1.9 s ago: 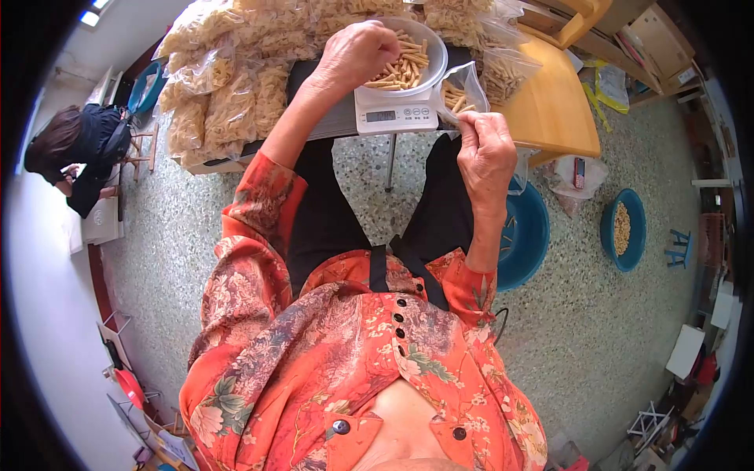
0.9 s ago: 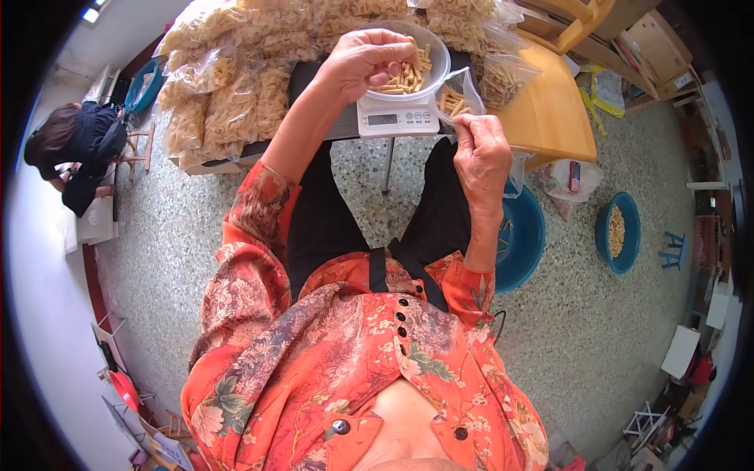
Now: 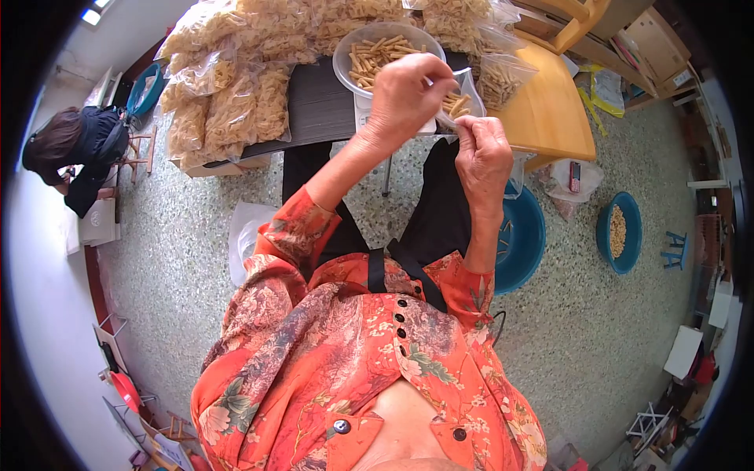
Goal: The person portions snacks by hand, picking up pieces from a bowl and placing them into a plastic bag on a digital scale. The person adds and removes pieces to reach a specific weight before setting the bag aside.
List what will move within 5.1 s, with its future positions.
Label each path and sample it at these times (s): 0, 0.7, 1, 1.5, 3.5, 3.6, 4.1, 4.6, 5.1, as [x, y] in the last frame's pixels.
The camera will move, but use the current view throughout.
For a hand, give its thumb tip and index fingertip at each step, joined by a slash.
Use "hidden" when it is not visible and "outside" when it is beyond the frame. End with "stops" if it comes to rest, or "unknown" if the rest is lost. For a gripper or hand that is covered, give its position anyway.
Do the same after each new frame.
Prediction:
pinch of snack sticks: hidden hidden hidden hidden [414, 68] [417, 67] [454, 99] hidden hidden
left hand: [449, 81]/[445, 73] [376, 41]/[371, 38] [373, 42]/[372, 42] [406, 55]/[409, 51] [407, 64]/[407, 65] [408, 60]/[412, 62] [458, 89]/[453, 84] [377, 63]/[378, 60] [383, 80]/[385, 76]

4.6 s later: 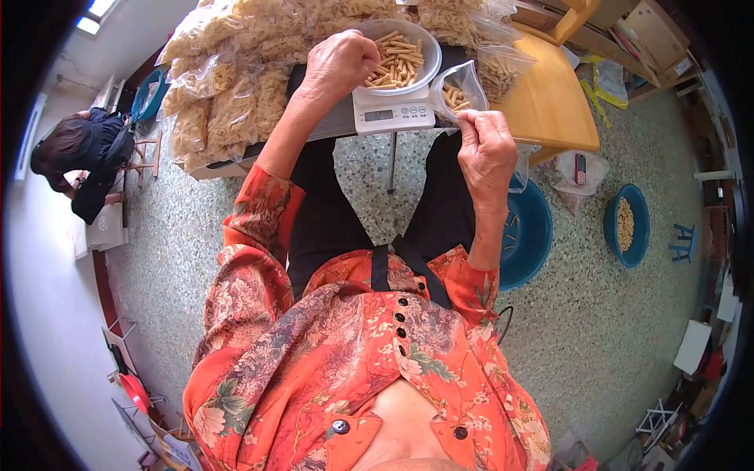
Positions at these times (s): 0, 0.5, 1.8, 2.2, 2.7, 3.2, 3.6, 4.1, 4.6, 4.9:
pinch of snack sticks: hidden hidden hidden hidden hidden [406, 67] [434, 83] hidden hidden hidden
left hand: [372, 59]/[373, 56] [380, 76]/[382, 72] [408, 59]/[410, 54] [389, 78]/[390, 73] [385, 83]/[389, 78] [397, 54]/[404, 48] [428, 70]/[431, 64] [386, 42]/[389, 37] [402, 73]/[408, 69] [401, 75]/[407, 72]

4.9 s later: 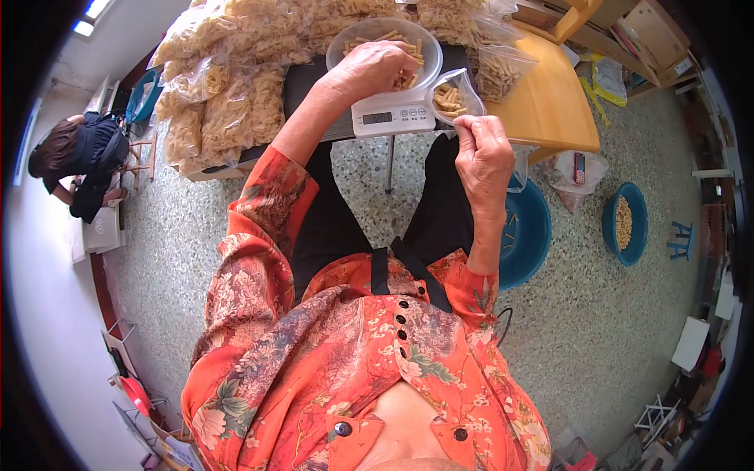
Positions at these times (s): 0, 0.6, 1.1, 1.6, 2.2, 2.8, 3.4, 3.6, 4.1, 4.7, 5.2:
pinch of snack sticks: hidden [398, 42] [450, 82] hidden hidden hidden hidden hidden hidden hidden hidden
pinch of snack sticks: hidden hidden hidden hidden hidden [417, 50] [453, 76] hidden hidden hidden hidden
left hand: [399, 77]/[406, 73] [393, 36]/[397, 35] [443, 67]/[447, 64] [404, 55]/[404, 52] [402, 55]/[409, 53] [408, 53]/[407, 49] [448, 86]/[444, 81] [440, 61]/[437, 55] [410, 72]/[417, 69] [416, 51]/[419, 48] [440, 70]/[440, 66]

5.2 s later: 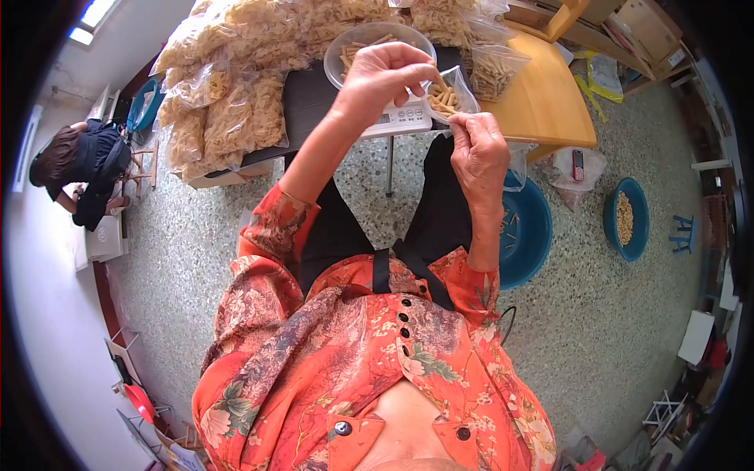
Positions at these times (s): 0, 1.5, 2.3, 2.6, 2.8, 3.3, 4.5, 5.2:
left hand: [433, 70]/[433, 66] [398, 49]/[399, 46] [427, 69]/[429, 66] [441, 77]/[442, 68] [400, 49]/[399, 44] [388, 67]/[397, 66] [387, 43]/[393, 42] [435, 85]/[434, 78]

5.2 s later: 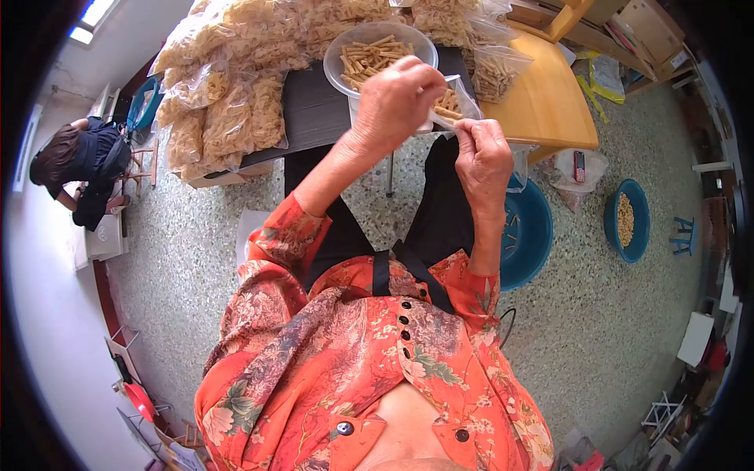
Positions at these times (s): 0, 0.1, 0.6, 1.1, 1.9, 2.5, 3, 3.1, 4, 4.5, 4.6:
left hand: [437, 87]/[436, 80] [414, 69]/[412, 63] [375, 71]/[374, 69] [362, 72]/[365, 69] [421, 95]/[417, 92] [405, 55]/[405, 51] [383, 50]/[390, 46] [381, 51]/[388, 47] [420, 87]/[421, 83] [437, 92]/[437, 88] [416, 66]/[415, 62]

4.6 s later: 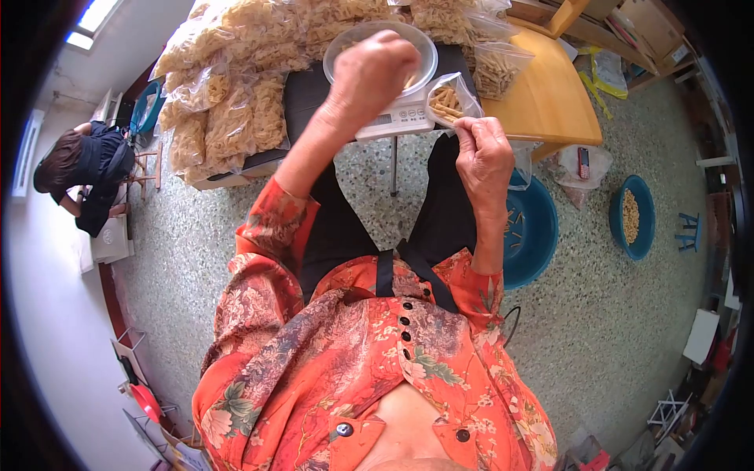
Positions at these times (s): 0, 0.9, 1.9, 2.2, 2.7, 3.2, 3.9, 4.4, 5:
single yellow snack stick: hidden hidden hidden hidden hidden hidden hidden [405, 171] [413, 208]
left hand: [415, 64]/[413, 60] [377, 47]/[376, 45] [446, 99]/[445, 94] [387, 55]/[389, 50] [353, 57]/[362, 54] [360, 62]/[368, 61] [361, 46]/[365, 42] [385, 158]/[395, 145] [405, 197]/[414, 188]

